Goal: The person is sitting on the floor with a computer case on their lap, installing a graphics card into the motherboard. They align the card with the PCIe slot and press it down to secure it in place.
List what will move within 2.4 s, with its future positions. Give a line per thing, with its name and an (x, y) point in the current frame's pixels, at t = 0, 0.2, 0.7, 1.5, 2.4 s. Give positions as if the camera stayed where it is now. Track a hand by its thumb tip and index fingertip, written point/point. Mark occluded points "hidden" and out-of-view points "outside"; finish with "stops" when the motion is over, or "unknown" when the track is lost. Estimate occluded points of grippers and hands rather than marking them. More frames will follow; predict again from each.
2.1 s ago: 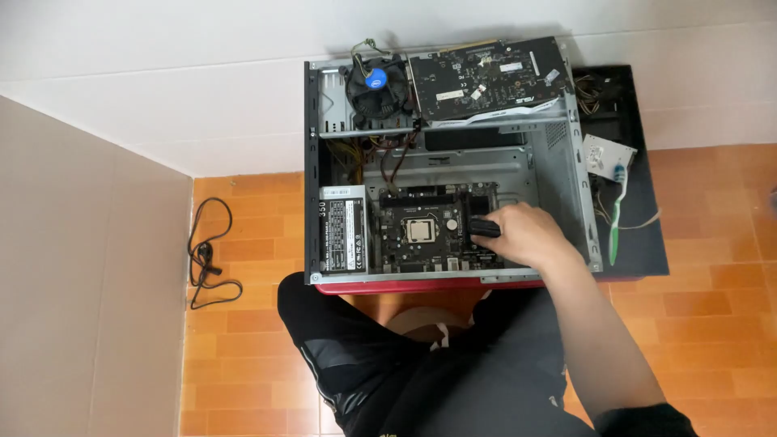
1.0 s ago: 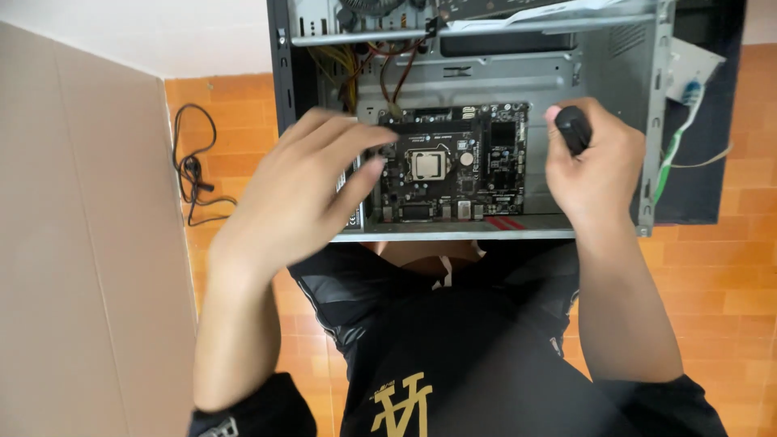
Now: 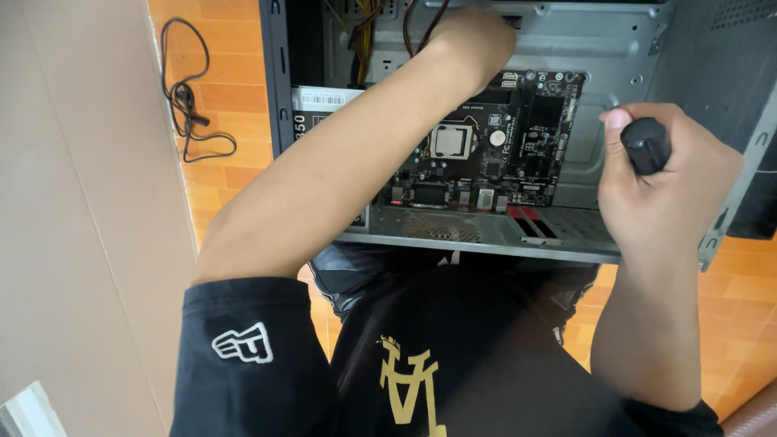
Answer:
black-handled screwdriver: (645, 144) (642, 145) (746, 169) (618, 158) outside
left hand: (457, 64)/(473, 69) (461, 62)/(479, 64) (499, 86)/(497, 59) (598, 130)/(591, 129) (582, 38)/(615, 40)
right hand: (620, 113)/(611, 122) (614, 109)/(610, 120) (713, 119)/(683, 127) (600, 134)/(594, 134) outside

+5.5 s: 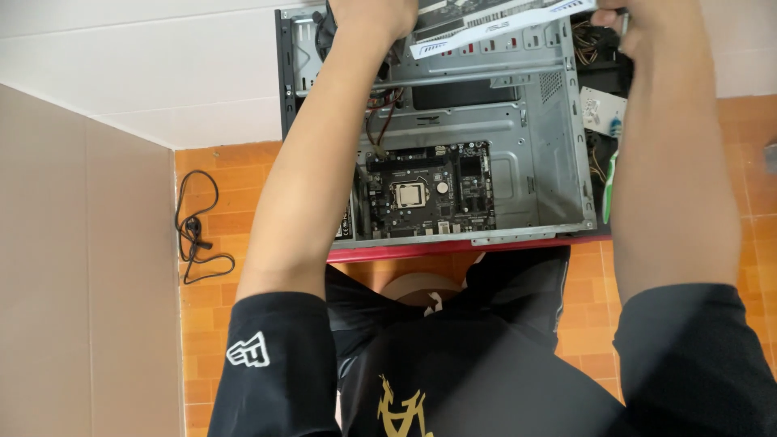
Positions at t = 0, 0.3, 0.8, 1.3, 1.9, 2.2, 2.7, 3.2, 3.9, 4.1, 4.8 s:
black-handled screwdriver: hidden (620, 33) (517, 127) (486, 140) (478, 125) (464, 143) (457, 145) (446, 152) (431, 163) stops
ASUS graphics card: (498, 21) (489, 73) (454, 158) (434, 170) (438, 168) (431, 162) (425, 161) stops
right hand: (654, 20)/outside (579, 70)/(601, 64) (516, 160)/(511, 137) (485, 171)/(485, 156) (468, 149)/(476, 142) (463, 199)/(458, 127) (460, 199)/(454, 120) (445, 204)/(427, 120) (434, 200)/(413, 132) stops

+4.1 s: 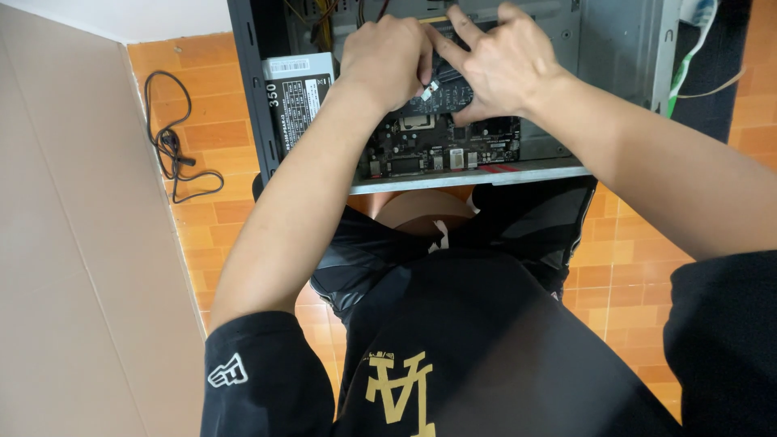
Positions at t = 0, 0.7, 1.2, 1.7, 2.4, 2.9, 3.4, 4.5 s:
black-handled screwdriver: (449, 74) (449, 71) (450, 71) (450, 71) (451, 73) (457, 74) (460, 61) (458, 64)
ASUS graphics card: (433, 73) (438, 71) (437, 72) (435, 72) (442, 79) (447, 82) (439, 73) (439, 77)
left hand: (408, 86)/(424, 86) (419, 83)/(429, 86) (429, 87)/(433, 87) (425, 83)/(426, 82) (421, 90)/(421, 40) (420, 90)/(425, 75) (424, 99)/(428, 94) (426, 104)/(417, 94)
right hand: (450, 126)/(427, 26) (451, 123)/(428, 23) (451, 124)/(426, 23) (451, 124)/(426, 24) (453, 125)/(428, 23) (450, 125)/(427, 20) (452, 129)/(437, 6) (450, 129)/(439, 14)

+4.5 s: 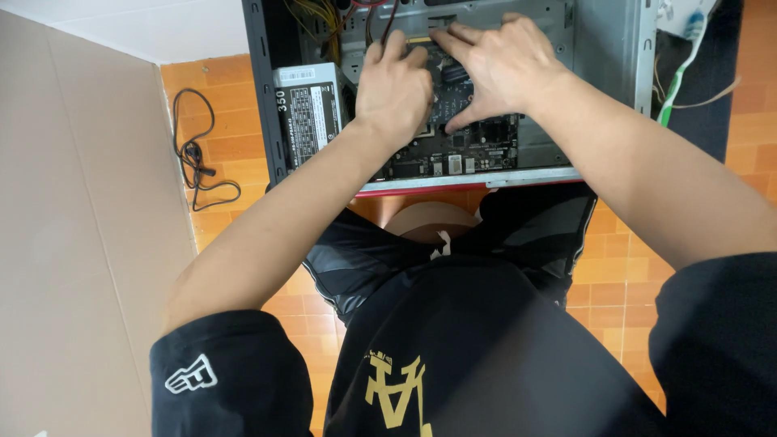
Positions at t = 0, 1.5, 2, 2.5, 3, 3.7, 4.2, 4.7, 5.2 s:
black-handled screwdriver: (454, 73) (489, 41) (482, 54) (474, 58) stops
left hand: (426, 111)/(417, 102) (430, 108)/(431, 97) (425, 99)/(423, 99) (417, 99)/(424, 100) (416, 94)/(417, 97) (416, 91)/(421, 87) (421, 110)/(424, 106) (427, 104)/(414, 92) (422, 104)/(434, 101)
right hand: (447, 133)/(436, 28) (467, 88)/(468, 11) (464, 104)/(462, 28) (461, 114)/(452, 23) (461, 121)/(449, 28) stops

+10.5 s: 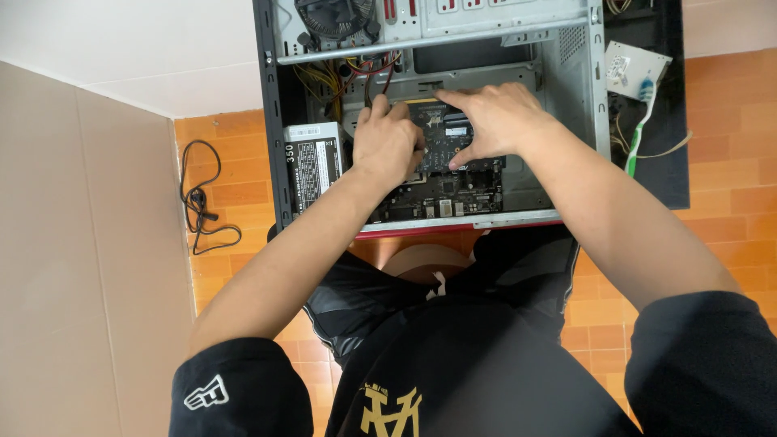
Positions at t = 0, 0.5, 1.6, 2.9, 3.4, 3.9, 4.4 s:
ASUS graphics card: (432, 136) (432, 135) (438, 139) (437, 132) (432, 123) stops
left hand: (417, 154)/(419, 150) (421, 157)/(418, 149) (420, 157)/(420, 152) (430, 130)/(430, 129) (423, 125)/(424, 121) (414, 122)/(417, 120) (417, 131)/(422, 132)
right hand: (451, 170)/(442, 97) (448, 170)/(437, 90) (448, 158)/(445, 94) (472, 170)/(460, 105) (469, 162)/(460, 102) (468, 150)/(463, 101) (471, 155)/(465, 96)

